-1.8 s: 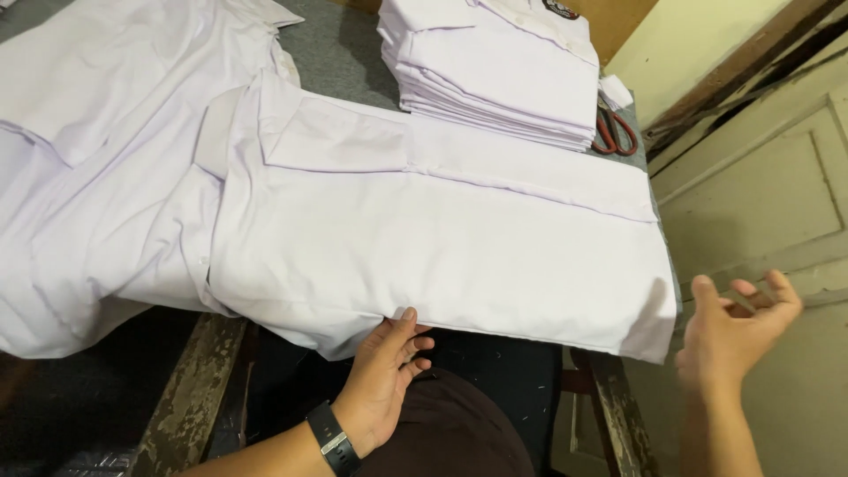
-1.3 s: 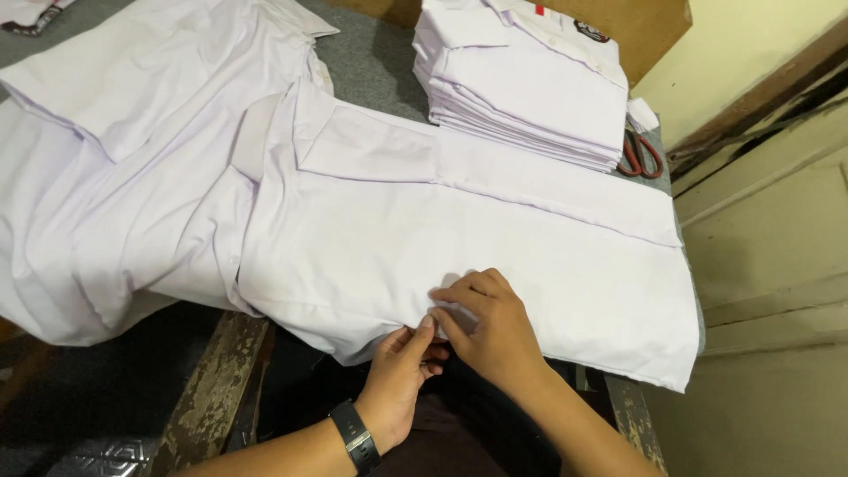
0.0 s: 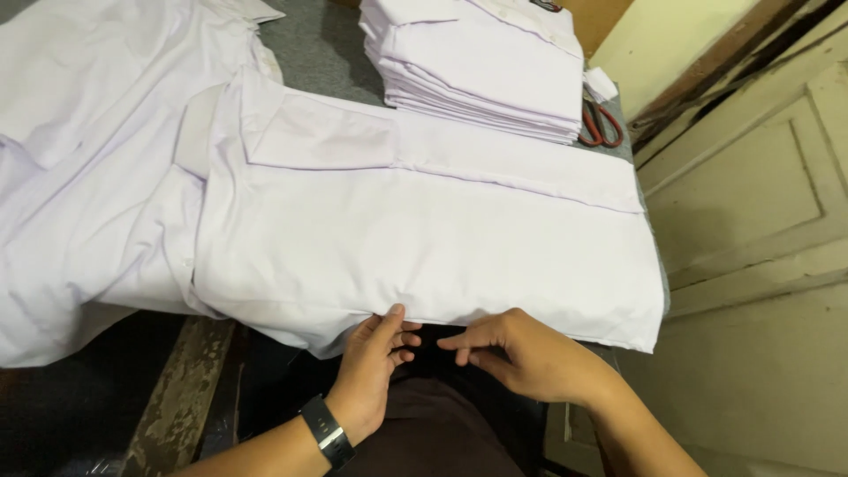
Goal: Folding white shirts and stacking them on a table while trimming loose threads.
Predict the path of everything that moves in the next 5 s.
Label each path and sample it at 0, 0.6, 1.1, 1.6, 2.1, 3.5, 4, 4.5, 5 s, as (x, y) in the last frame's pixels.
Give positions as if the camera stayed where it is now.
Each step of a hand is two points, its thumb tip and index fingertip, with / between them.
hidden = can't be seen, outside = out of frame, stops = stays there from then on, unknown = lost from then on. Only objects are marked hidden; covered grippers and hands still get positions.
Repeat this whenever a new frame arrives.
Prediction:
white short-sleeved shirt: (417, 223) (416, 224) (409, 225) (397, 223) (420, 225) (412, 222) (416, 221) (409, 220) (416, 215)
left hand: (401, 307)/(405, 322) (369, 405)/(345, 389) (230, 321)/(241, 309) (296, 466)/(279, 378) (244, 452)/(272, 418) (265, 327)/(271, 318) (229, 309)/(239, 298) (186, 318)/(198, 248) (219, 276)/(250, 239)
right hand: (467, 357)/(437, 348) (409, 401)/(392, 386) (339, 347)/(330, 334) (341, 431)/(387, 322) (376, 394)/(401, 348) (362, 341)/(356, 361) (358, 353)/(361, 352) (541, 359)/(545, 336) (618, 324)/(619, 288)

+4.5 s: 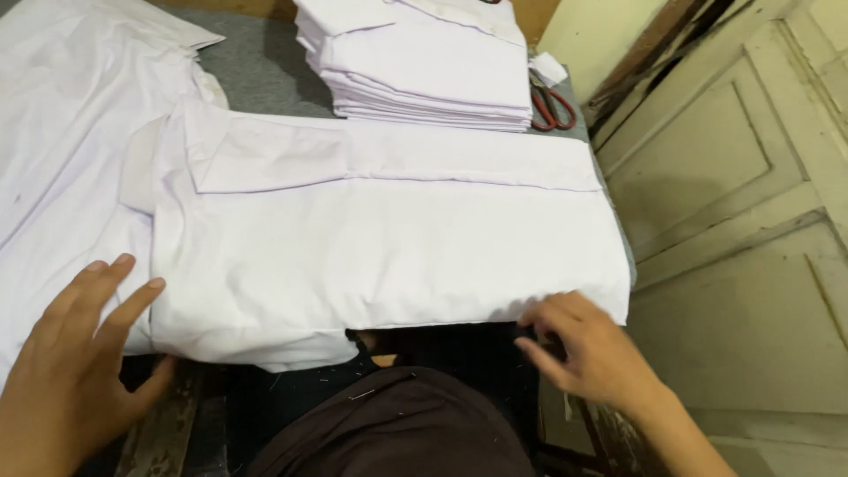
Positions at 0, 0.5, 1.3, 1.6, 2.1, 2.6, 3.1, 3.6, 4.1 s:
white short-sleeved shirt: (371, 232) (378, 226) (375, 228) (378, 229) (386, 200) (378, 176) (377, 158) (373, 151) (373, 168)
left hand: (157, 360)/(158, 288) (186, 313)/(214, 272) (186, 331)/(242, 287) (203, 317)/(254, 299) (261, 222)/(257, 233) (217, 188)/(229, 202) (200, 156)/(214, 142) (183, 151)/(147, 165) (194, 199)/(123, 169)
right hand: (516, 353)/(517, 329) (592, 306)/(587, 271) (600, 312)/(584, 281) (605, 300)/(575, 285) (588, 236)/(596, 237) (607, 186)/(612, 212) (597, 182)/(621, 218) (610, 194)/(605, 228) (609, 212)/(610, 257)

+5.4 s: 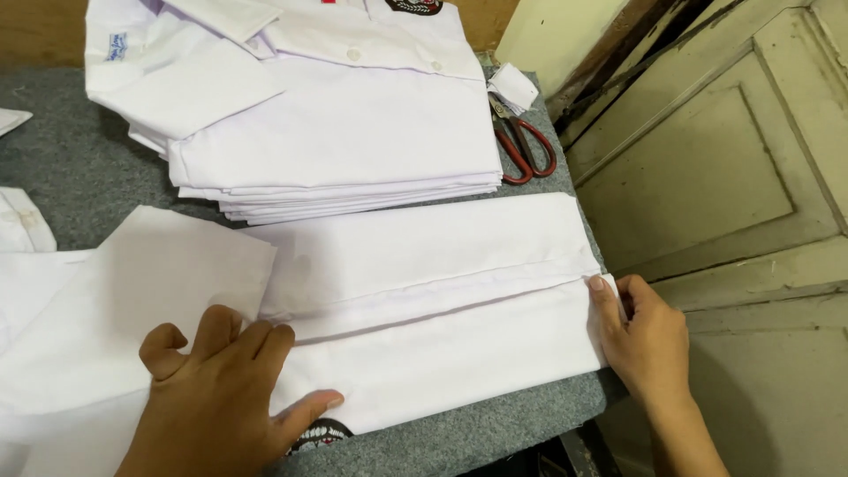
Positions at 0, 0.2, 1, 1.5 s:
left hand: (334, 397)/(274, 356) (340, 384)/(277, 331) (310, 449)/(301, 385) outside
right hand: (597, 282)/(609, 313) (600, 283)/(612, 314) outside/(307, 370) outside/(300, 376)

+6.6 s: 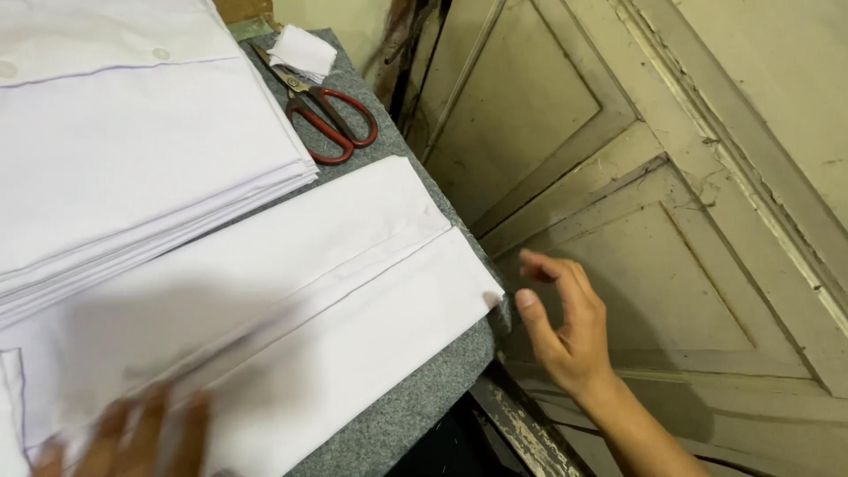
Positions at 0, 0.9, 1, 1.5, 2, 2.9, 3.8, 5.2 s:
white short-sleeved shirt: (86, 411) (86, 411) (86, 411) (86, 411) (86, 411) (86, 411) (162, 419) (124, 451)
right hand: (525, 298)/(519, 263) (472, 329)/(476, 328) (473, 327)/(477, 331) (552, 274)/(560, 285) (407, 374)/(405, 293) (284, 379)/(265, 281) outside outside

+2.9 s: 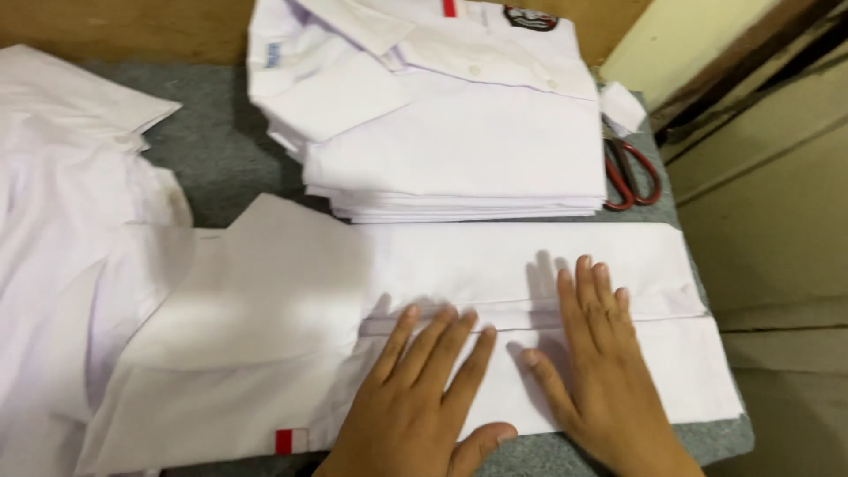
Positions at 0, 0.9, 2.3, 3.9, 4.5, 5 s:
white short-sleeved shirt: (391, 331) (393, 336) (376, 346) (377, 338) (395, 335) (394, 337)
left hand: (510, 425)/(485, 332) (105, 430)/(51, 415) outside/(155, 412) (145, 439)/(78, 396) (118, 412)/(132, 457) (156, 408)/(89, 406)
right hand: (526, 360)/(556, 277) outside/(310, 420) (183, 446)/(164, 425) outside (404, 449)/(408, 417) (414, 452)/(412, 414)

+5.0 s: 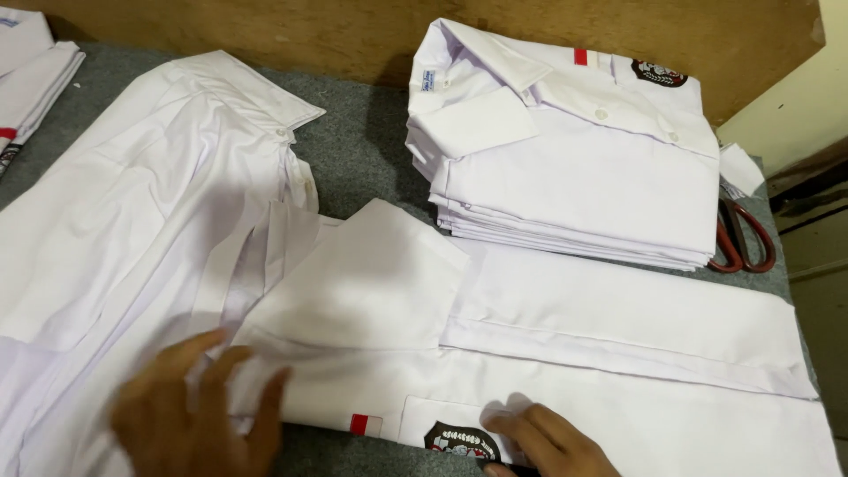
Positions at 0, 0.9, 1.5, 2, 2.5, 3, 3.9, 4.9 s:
white short-sleeved shirt: (470, 351) (461, 348) (450, 348) (467, 349) stops
left hand: (285, 362)/(240, 347) (442, 423)/(407, 344) (288, 335)/(234, 282) (287, 287)/(261, 255) (372, 346)/(371, 292) (392, 377)/(359, 288) (293, 357)/(275, 323) (462, 370)/(443, 276)
right hand: (486, 465)/(487, 427) (407, 297)/(418, 303) (375, 391)/(327, 374) (445, 361)/(421, 357) (360, 405)/(388, 314) (394, 359)/(393, 333) (579, 369)/(577, 348) (441, 242)/(438, 252)

